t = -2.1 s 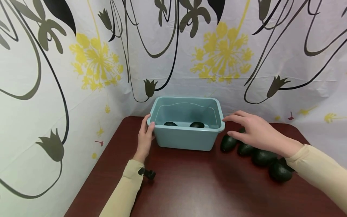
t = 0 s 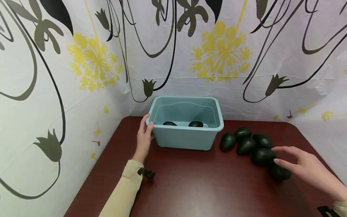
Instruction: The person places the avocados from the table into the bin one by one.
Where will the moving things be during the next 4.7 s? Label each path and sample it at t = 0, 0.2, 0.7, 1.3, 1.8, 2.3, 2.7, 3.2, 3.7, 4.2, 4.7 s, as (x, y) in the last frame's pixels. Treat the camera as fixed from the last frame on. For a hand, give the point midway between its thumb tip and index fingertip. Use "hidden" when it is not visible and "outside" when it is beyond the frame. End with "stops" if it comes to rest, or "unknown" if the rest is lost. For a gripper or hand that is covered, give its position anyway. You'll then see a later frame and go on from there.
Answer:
dark green avocado: (280, 171) (280, 171) (278, 168) (277, 169) (275, 170) (275, 170) (274, 171) (273, 171) (274, 172) (274, 169) (273, 165)
right hand: (276, 155) (274, 158) (273, 162) (277, 167) (277, 168) (274, 169) (273, 169) (272, 169) (272, 169) (271, 168) (268, 163)

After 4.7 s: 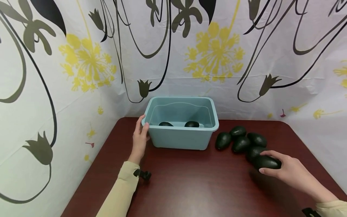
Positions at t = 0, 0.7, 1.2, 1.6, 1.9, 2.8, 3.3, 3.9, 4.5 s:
dark green avocado: (267, 163) (263, 159) (261, 155) (259, 154) (256, 150) (246, 138) (245, 133) (239, 128) (231, 120)
right hand: (263, 162) (259, 157) (257, 153) (254, 152) (251, 149) (244, 138) (242, 132) (236, 127) (229, 120)

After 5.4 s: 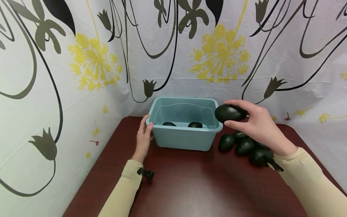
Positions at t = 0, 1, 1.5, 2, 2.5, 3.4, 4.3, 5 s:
dark green avocado: (230, 113) (220, 108) (214, 105) (208, 103) (203, 105) hidden hidden hidden
right hand: (229, 114) (219, 107) (213, 103) (207, 101) (200, 104) (197, 114) (203, 115) (213, 114)

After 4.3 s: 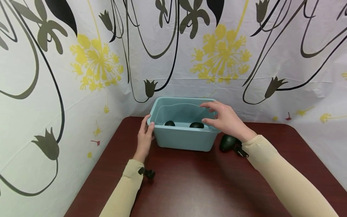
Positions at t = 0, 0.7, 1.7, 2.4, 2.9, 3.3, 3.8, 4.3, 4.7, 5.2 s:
right hand: (204, 114) (215, 114) (233, 120) (250, 132) (259, 143) (263, 152) (263, 157) (264, 157) (262, 157) (259, 157)

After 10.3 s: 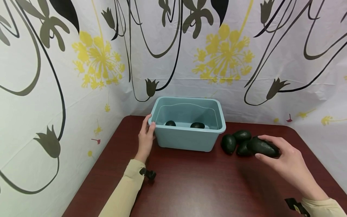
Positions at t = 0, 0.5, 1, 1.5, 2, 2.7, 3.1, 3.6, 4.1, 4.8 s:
dark green avocado: (263, 148) (260, 146) (257, 144) (253, 141) (249, 137) (248, 132) (244, 127) (237, 121) (232, 114) (220, 104)
right hand: (260, 146) (258, 144) (255, 142) (251, 139) (247, 136) (246, 131) (242, 128) (237, 122) (230, 115) (219, 105)

